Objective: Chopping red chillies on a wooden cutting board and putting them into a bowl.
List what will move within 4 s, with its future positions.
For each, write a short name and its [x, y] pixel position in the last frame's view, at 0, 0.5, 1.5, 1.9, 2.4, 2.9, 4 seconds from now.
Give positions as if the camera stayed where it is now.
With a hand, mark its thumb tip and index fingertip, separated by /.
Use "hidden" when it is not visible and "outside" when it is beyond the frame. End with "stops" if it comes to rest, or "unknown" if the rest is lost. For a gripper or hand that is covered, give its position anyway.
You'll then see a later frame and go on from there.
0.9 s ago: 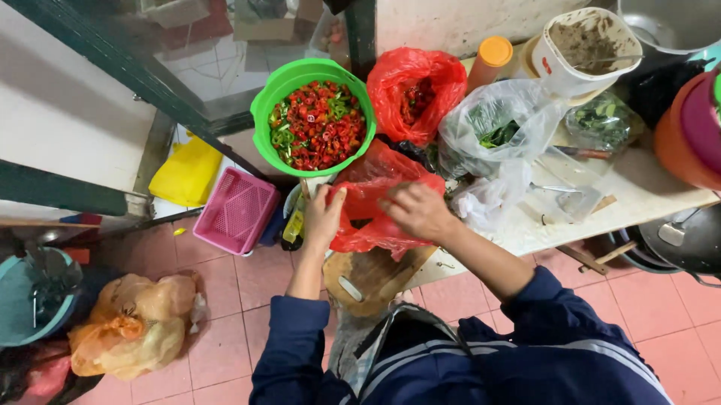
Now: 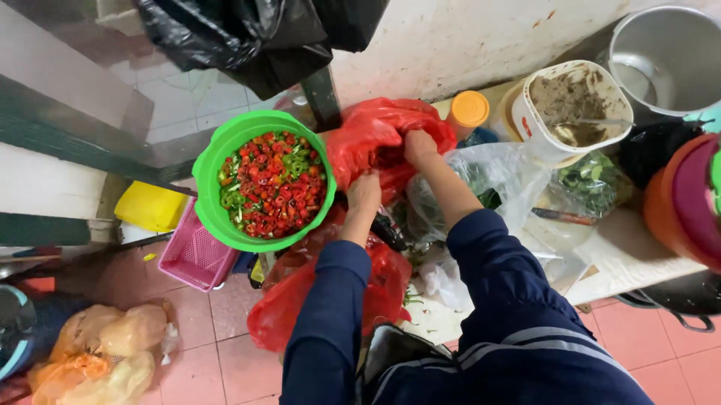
translucent red plastic bag: [327, 290] [327, 290] [308, 312] [302, 309] [281, 301] [293, 301] [302, 294]
red plastic bag of chillies: [385, 141] [382, 150] [366, 162] [360, 163] [358, 159] [368, 157] [368, 157]
handful of red chillies: hidden hidden hidden hidden [365, 172] [358, 245] hidden
left hand: [376, 189]/[377, 177] [387, 183]/[376, 173] [324, 283]/[325, 275] [297, 310]/[297, 299] [271, 277]/[252, 258] [265, 316]/[238, 300] [266, 301]/[252, 293]
right hand: [409, 147]/[408, 139] [397, 176]/[375, 147] [362, 190]/[362, 176] [358, 196]/[350, 178] [364, 176]/[361, 157] [351, 268]/[340, 243] [377, 246]/[368, 238]

